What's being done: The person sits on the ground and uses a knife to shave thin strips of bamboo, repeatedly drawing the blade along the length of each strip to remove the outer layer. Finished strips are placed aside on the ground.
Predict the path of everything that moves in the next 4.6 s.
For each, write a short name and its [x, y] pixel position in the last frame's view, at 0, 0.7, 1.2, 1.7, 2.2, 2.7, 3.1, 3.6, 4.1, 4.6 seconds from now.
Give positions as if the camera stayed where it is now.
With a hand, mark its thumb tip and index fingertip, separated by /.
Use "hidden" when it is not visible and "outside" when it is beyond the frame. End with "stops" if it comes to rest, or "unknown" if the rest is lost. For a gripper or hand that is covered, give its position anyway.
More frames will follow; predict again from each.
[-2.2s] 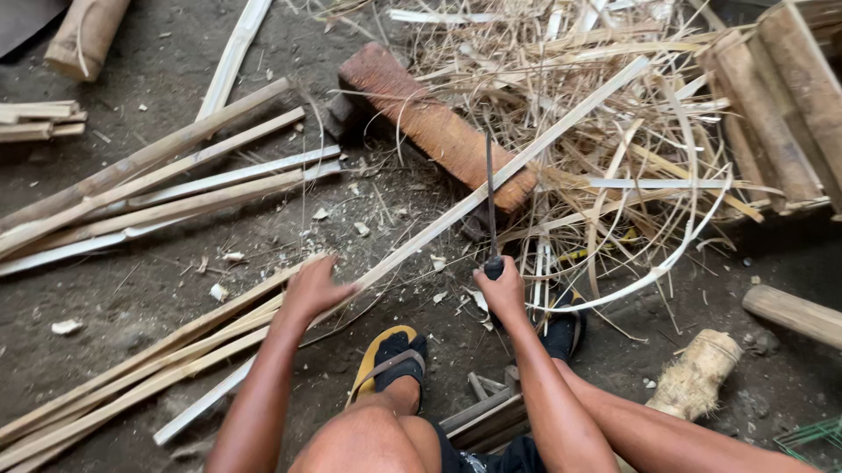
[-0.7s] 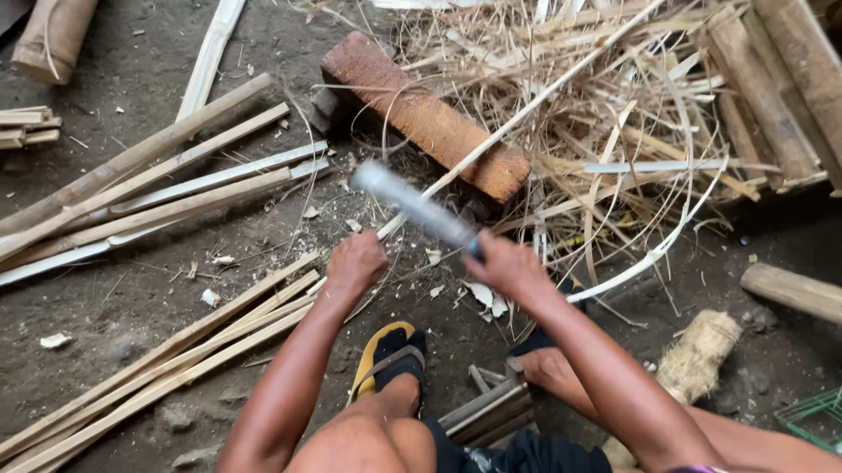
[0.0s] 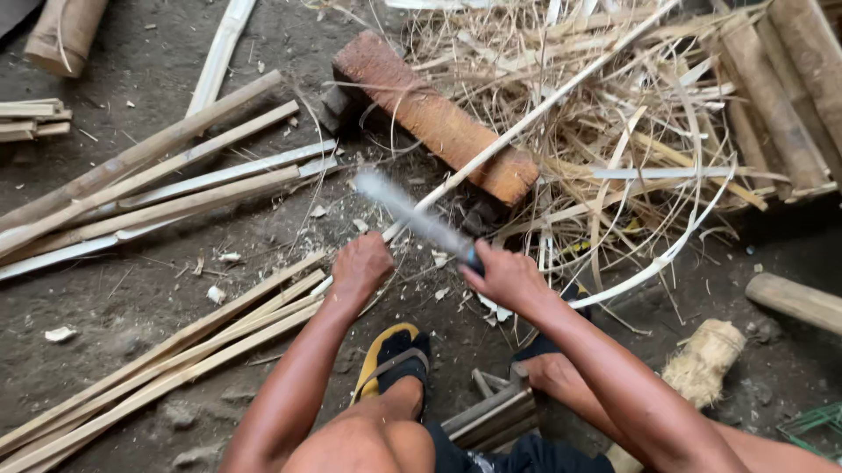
long knife with dark handle: [421, 221] [441, 214] [471, 178] [453, 187] [543, 137] [578, 137] [518, 177] [430, 218] [411, 231] [444, 187]
thin pale bamboo strip: [493, 150] [465, 169] [464, 162] [471, 154] [461, 172] [456, 188] [495, 163] [495, 155] [470, 168] [446, 177]
left hand: [369, 252]/[370, 260] [312, 294]/[306, 294] [343, 277]/[332, 287] [339, 278]/[330, 289] [278, 324]/[267, 332] [275, 339]/[266, 348] [372, 282]/[372, 299] [360, 268]/[358, 274] [330, 282]/[318, 296] [288, 307]/[275, 319]
right hand: [471, 256]/[490, 242] [482, 251]/[499, 239] [496, 232]/[514, 233] [482, 244]/[499, 234] [544, 187]/[562, 189] [584, 185]/[610, 187] [531, 234]/[554, 241] [466, 271]/[489, 263] [471, 270]/[489, 258] [486, 245]/[509, 235]

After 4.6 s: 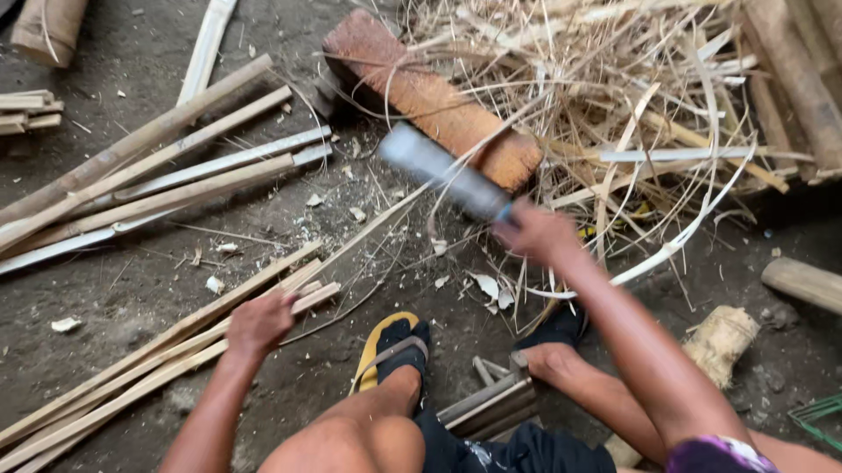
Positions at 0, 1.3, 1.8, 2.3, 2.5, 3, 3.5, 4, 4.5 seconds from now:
long knife with dark handle: [451, 177] [477, 171] [521, 132] [501, 152] [461, 191] [506, 139] [447, 185] [555, 117] [446, 193]
thin pale bamboo strip: [454, 167] [492, 151] [481, 145] [451, 175] [423, 211] [412, 201] [381, 216] [309, 258] [366, 242]
left hand: [296, 297]/[282, 309] [370, 251]/[358, 274] [321, 268]/[322, 287] [328, 263]/[325, 271] [329, 279]/[321, 290] [352, 247]/[345, 241] [353, 244]/[340, 271] [281, 276]/[265, 305] [367, 253]/[343, 272]
right hand: [494, 236]/[518, 226] [488, 233]/[508, 241] [546, 179]/[570, 187] [523, 210]/[541, 209] [493, 238]/[517, 235] [530, 189]/[550, 193] [500, 234]/[516, 228] [561, 175]/[585, 179] [482, 247]/[509, 241]

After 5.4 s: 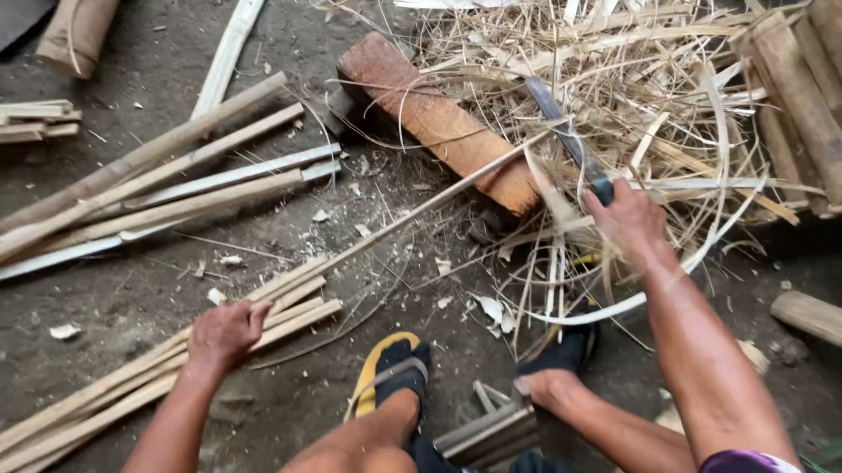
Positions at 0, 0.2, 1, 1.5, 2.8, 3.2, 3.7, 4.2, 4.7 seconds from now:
long knife with dark handle: [570, 138] [454, 202] [418, 233] [465, 185] [620, 134] [408, 235] [534, 135] [647, 104] [492, 204]
thin pale bamboo strip: [316, 272] [329, 248] [386, 225] [372, 238] [301, 280] [378, 237] [341, 262] [320, 269] [313, 84]
left hand: [261, 299]/[243, 312] [293, 278]/[269, 295] [369, 240]/[361, 256] [361, 251]/[357, 255] [234, 326]/[233, 326] [357, 256]/[353, 272] [303, 295]/[297, 301] [266, 319]/[264, 325] outside
right hand: [576, 187]/[603, 187] [506, 251]/[526, 238] [476, 266]/[498, 253] [484, 255]/[510, 250] [614, 183]/[625, 206] [468, 266]/[494, 258] [540, 199]/[562, 207] [627, 155]/[644, 179] [479, 263]/[485, 261]

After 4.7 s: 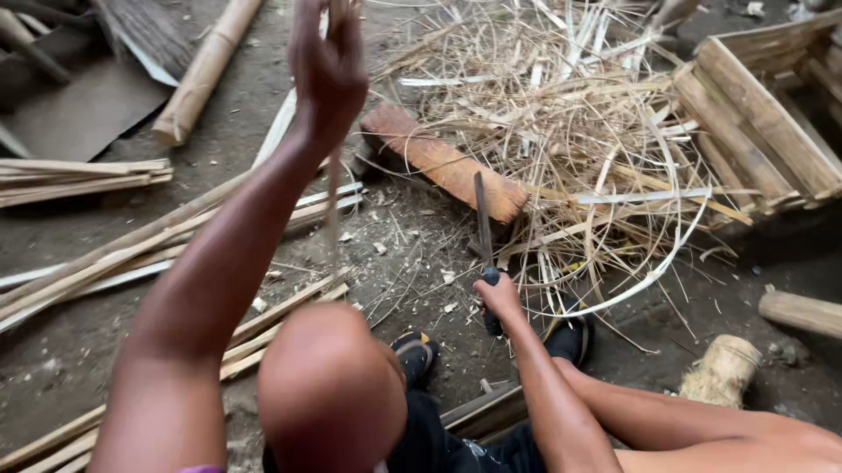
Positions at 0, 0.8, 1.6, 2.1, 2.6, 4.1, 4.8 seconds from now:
long knife with dark handle: [484, 236] [437, 225] [403, 226] [373, 206] [439, 225] [463, 226] [430, 189]
thin pale bamboo strip: [335, 131] [325, 120] [287, 155] [273, 156] [281, 94] [298, 120] [296, 122]
left hand: [348, 23]/[346, 35] [362, 109]/[383, 128] [313, 122]/[331, 144] [296, 129]/[313, 152] [282, 46]/[321, 77] [280, 124]/[330, 124] [270, 127]/[322, 136]
right hand: [477, 287]/[484, 287] [434, 292]/[452, 278] [414, 283]/[419, 271] [408, 282]/[414, 264] [432, 260]/[445, 249] [458, 282]/[470, 271] [436, 278]/[444, 265]

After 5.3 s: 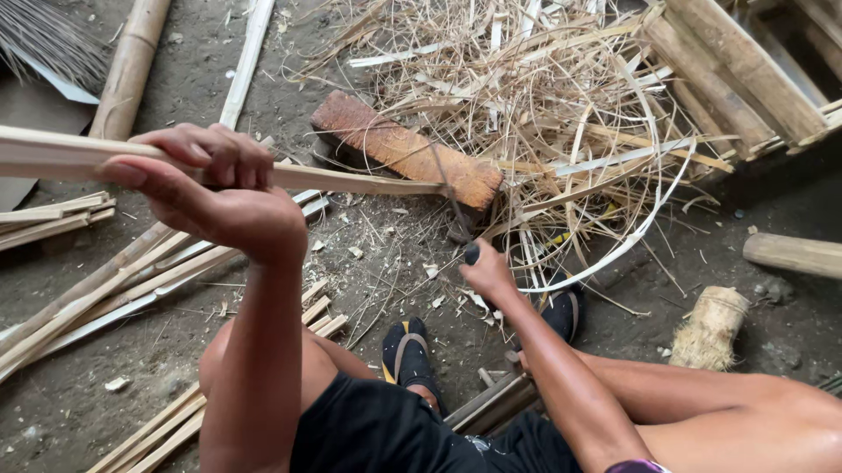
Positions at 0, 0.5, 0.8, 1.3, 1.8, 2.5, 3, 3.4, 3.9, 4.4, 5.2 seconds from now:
long knife with dark handle: [455, 208] [415, 189] [420, 202] [439, 253] [474, 202] [429, 188] [411, 234] [402, 184] [428, 200] [406, 241] [468, 212]
thin pale bamboo strip: [184, 164] [242, 163] [209, 189] [148, 184] [162, 128] [273, 106] [231, 114] [212, 95] [185, 111] [167, 124] [219, 127]
left hand: [114, 181]/[196, 161] [299, 133]/[293, 186] [267, 145]/[265, 198] [145, 127]/[182, 169] [154, 107]/[199, 135] [270, 131]/[308, 151] [228, 122]/[269, 140] [160, 112]/[244, 141] [136, 125]/[209, 139] [148, 109]/[223, 137] [352, 145]/[355, 147]
right hand: [467, 270]/[471, 258] [450, 300]/[457, 277] [432, 290]/[443, 271] [437, 277]/[445, 255] [481, 267]/[489, 259] [437, 272]/[451, 262] [415, 269]/[425, 251] [442, 266]/[447, 256] [449, 273]/[454, 256] [419, 270]/[424, 257] [474, 263]/[482, 252]

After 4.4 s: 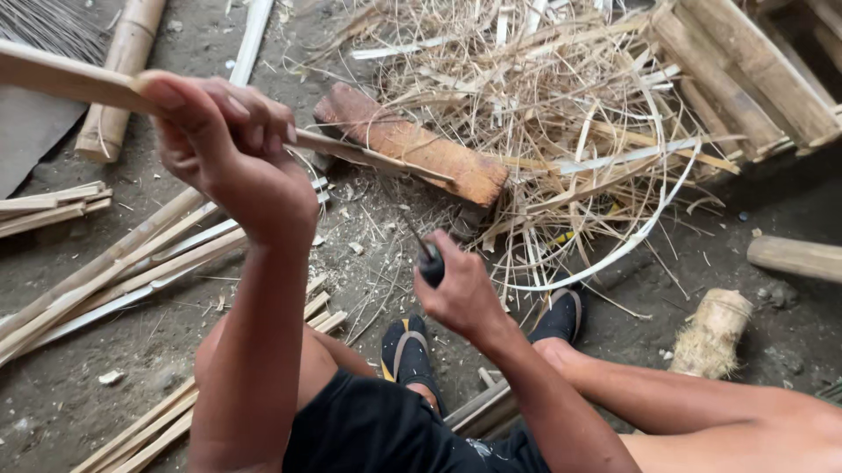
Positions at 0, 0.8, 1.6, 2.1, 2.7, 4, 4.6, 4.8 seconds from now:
long knife with dark handle: [414, 234] [476, 204] [348, 281] [366, 274] [433, 223] [515, 210] [459, 211] [403, 246]
thin pale bamboo strip: [184, 108] [225, 109] outside [209, 357] stops
white split bamboo strip: [125, 302] [125, 302] [125, 302] [125, 302] [135, 304] [430, 161] [482, 137] [483, 144]
left hand: [156, 88]/[234, 121] [362, 132]/[365, 134] [223, 352]/[226, 347] [243, 275]/[232, 261] [242, 237]/[214, 230] [353, 220]/[346, 227] [382, 274]/[372, 279] [386, 273]/[373, 280]
right hand: [426, 264]/[432, 250] [479, 257]/[488, 246] [407, 337]/[414, 322] [393, 323]/[404, 315] [424, 297]/[433, 288] [491, 267]/[501, 268] [487, 277]/[496, 262] [479, 270]/[476, 260]

